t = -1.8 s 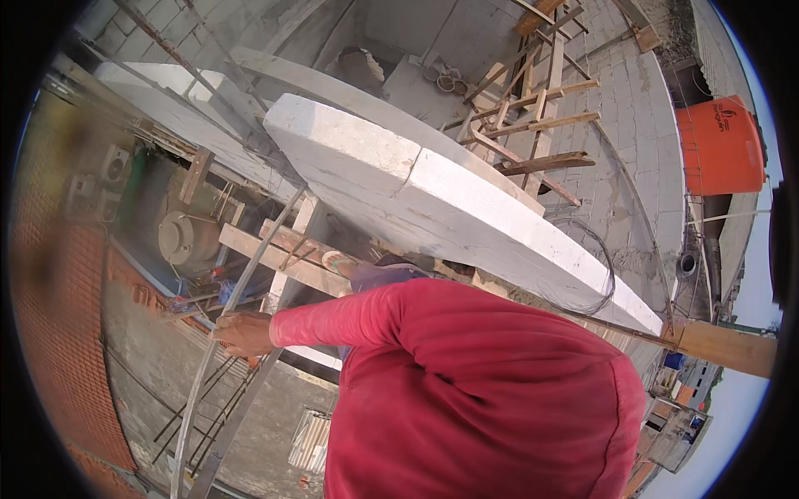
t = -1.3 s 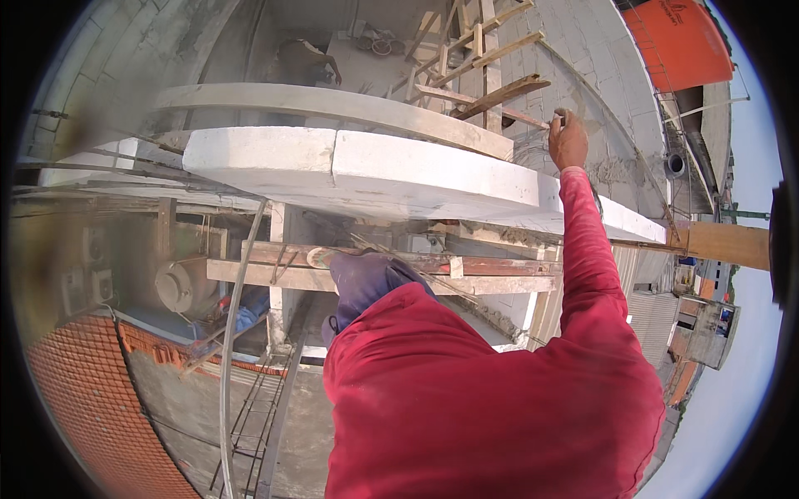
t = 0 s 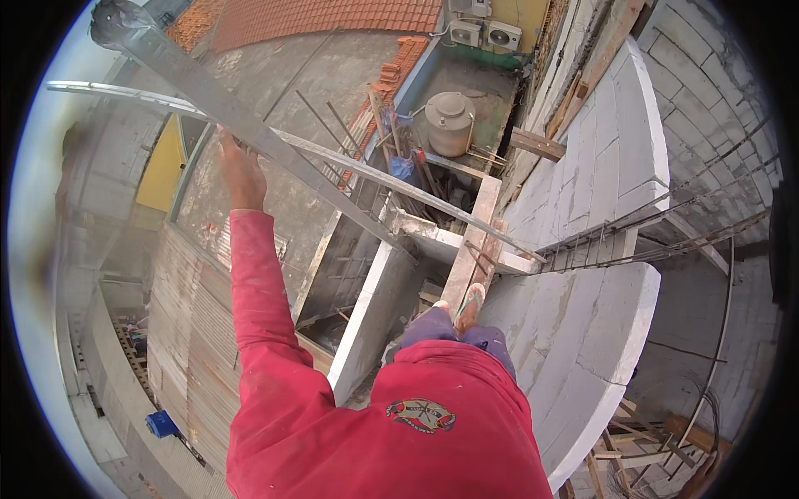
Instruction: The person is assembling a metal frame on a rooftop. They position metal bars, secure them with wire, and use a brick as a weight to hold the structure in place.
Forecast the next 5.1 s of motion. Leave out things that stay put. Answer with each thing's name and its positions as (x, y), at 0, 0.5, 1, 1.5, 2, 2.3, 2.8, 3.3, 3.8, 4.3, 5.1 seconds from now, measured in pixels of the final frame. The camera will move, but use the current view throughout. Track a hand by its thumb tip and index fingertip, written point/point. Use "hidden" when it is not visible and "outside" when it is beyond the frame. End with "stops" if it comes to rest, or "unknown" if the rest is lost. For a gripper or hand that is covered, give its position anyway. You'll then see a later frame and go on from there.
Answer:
long narrow silver metal bar: (312, 147) (310, 132) (331, 162) (363, 186) (387, 194) stops
bundle of dark tie wires: hidden hidden (738, 377) (741, 359) hidden (746, 382) (699, 441) hidden hidden hidden (627, 377)
left hand: (218, 129)/(229, 122) (244, 107)/(241, 108) (237, 137)/(236, 136) (246, 157)/(245, 154) (283, 229)/(295, 232) (570, 313)/(565, 327) (700, 417)/(703, 415) unknown

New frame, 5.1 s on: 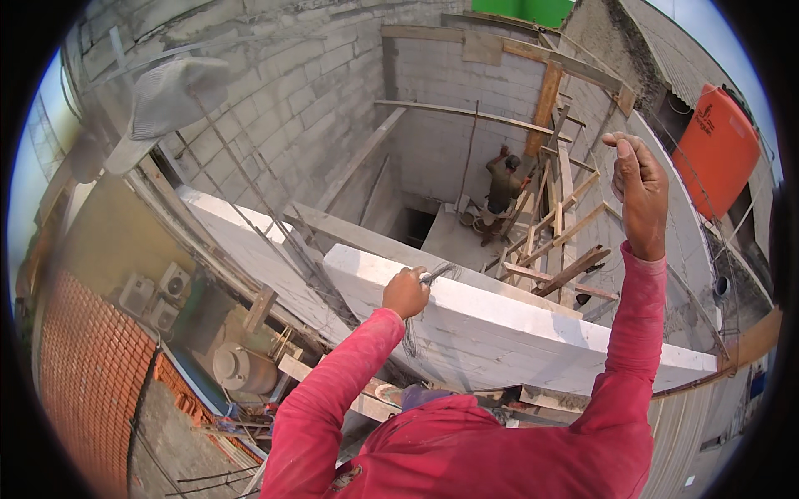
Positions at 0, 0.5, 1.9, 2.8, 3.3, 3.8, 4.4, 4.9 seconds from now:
long narrow silver metal bar: (258, 474) (258, 474) (258, 474) (258, 474) (258, 474) outside outside outside
bundle of dark tie wires: (427, 279) (393, 325) hidden hidden hidden hidden hidden hidden
single thin tie wire: (597, 138) (295, 122) outside (338, 488) outside (292, 394) (275, 403) (193, 449)
left hand: (425, 284)/(422, 271) (274, 215)/(249, 181) outside outside outside outside outside outside
right hand: (622, 146)/(605, 142) (367, 97)/(351, 126) outside (328, 477)/(333, 478) (297, 493)/(305, 493) (298, 389)/(305, 389) (279, 396)/(284, 398) (207, 441)/(202, 443)

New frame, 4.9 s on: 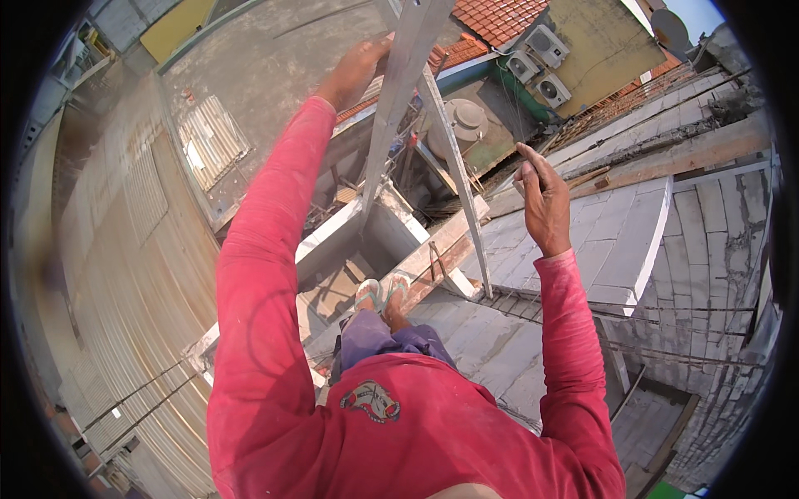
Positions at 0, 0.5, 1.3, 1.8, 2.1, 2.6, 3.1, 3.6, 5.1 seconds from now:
long narrow silver metal bar: (431, 90) (428, 95) (432, 72) (380, 20) (391, 65) (408, 150) (441, 174) hidden hidden
single thin tie wire: (519, 135) (446, 54) (392, 90) (403, 87) (399, 86) (381, 89) hidden hidden (407, 95)
left hand: (393, 36)/(411, 49) (390, 44)/(406, 46) (372, 51)/(380, 47) (375, 73)/(376, 64) (383, 86)/(379, 72) (369, 94)/(377, 79) (392, 73)/(400, 82) (381, 71)/(408, 74) (388, 77)/(397, 66)
right hand: (529, 167)/(522, 151) (465, 65)/(452, 54) (421, 79)/(416, 79) (414, 90)/(405, 91) (417, 87)/(407, 91) (396, 84)/(385, 79) (407, 82)/(398, 87) (414, 83)/(415, 85) (415, 89)/(414, 88)

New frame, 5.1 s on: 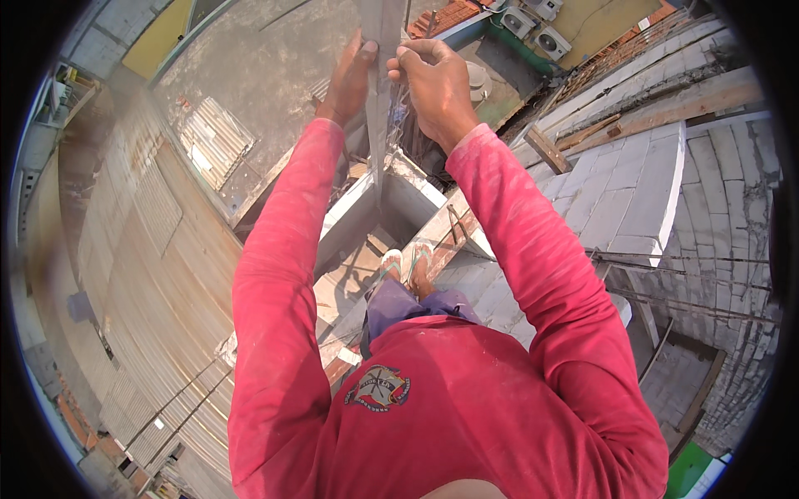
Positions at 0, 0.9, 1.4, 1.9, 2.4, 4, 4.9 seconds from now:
long narrow silver metal bar: hidden outside (381, 10) (415, 44) (404, 34) hidden (444, 110)
single thin tie wire: (397, 56) (385, 50) (392, 46) (400, 47) (387, 46) hidden (422, 45)
left hand: (374, 40)/(383, 30) (376, 43)/(374, 25) (374, 35)/(390, 36) (378, 36)/(389, 25) (376, 35)/(389, 27) (376, 38)/(387, 32) (275, 153)/(269, 130)
right hand: (404, 49)/(403, 48) (381, 67)/(387, 64) (395, 46)/(390, 51) (397, 59)/(417, 40) (394, 47)/(389, 57) (399, 33)/(385, 41) (405, 24)/(402, 31)

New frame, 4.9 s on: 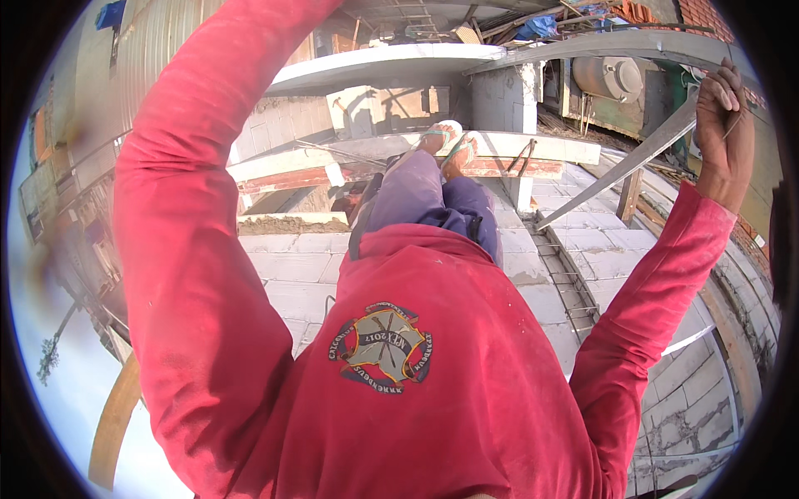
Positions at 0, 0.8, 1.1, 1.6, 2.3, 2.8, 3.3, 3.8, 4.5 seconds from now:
left hand: outside (368, 238)/(367, 233) (371, 215)/(369, 209) (358, 213)/(357, 208) (374, 212)/(373, 206) (397, 212)/(397, 210) (359, 185)/(355, 189) (348, 168)/(330, 173) (347, 178)/(337, 188)

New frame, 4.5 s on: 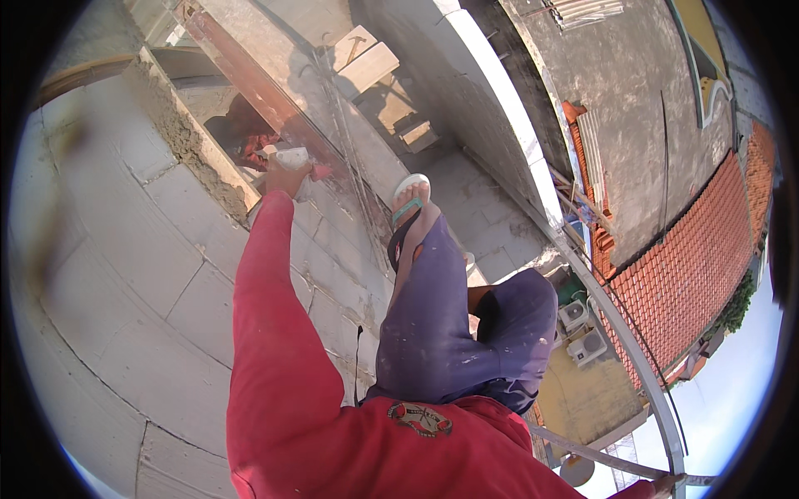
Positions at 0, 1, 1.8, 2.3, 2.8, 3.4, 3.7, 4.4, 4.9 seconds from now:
white brick piece wound with string: (292, 160) outside outside outside (628, 473) (652, 449) outside hidden hidden
small red plumb bob: (321, 171) (554, 459) (602, 464) (629, 464) (609, 420) (585, 374) (598, 386) (610, 421) hidden
left hand: (311, 163)/(282, 154) (577, 469)/(589, 437) (627, 492)/(634, 462) (626, 486)/(628, 466) (631, 431)/(625, 393) (684, 395)/(650, 326) (723, 431)/(692, 394) unknown
right hand: (687, 458)/(668, 470) (573, 470)/(579, 424) (578, 452)/(598, 428) (621, 482)/(615, 457) (585, 411)/(590, 409) (575, 380)/(581, 379) (591, 401)/(596, 398) (608, 439)/(610, 433) (617, 444)/(619, 442)

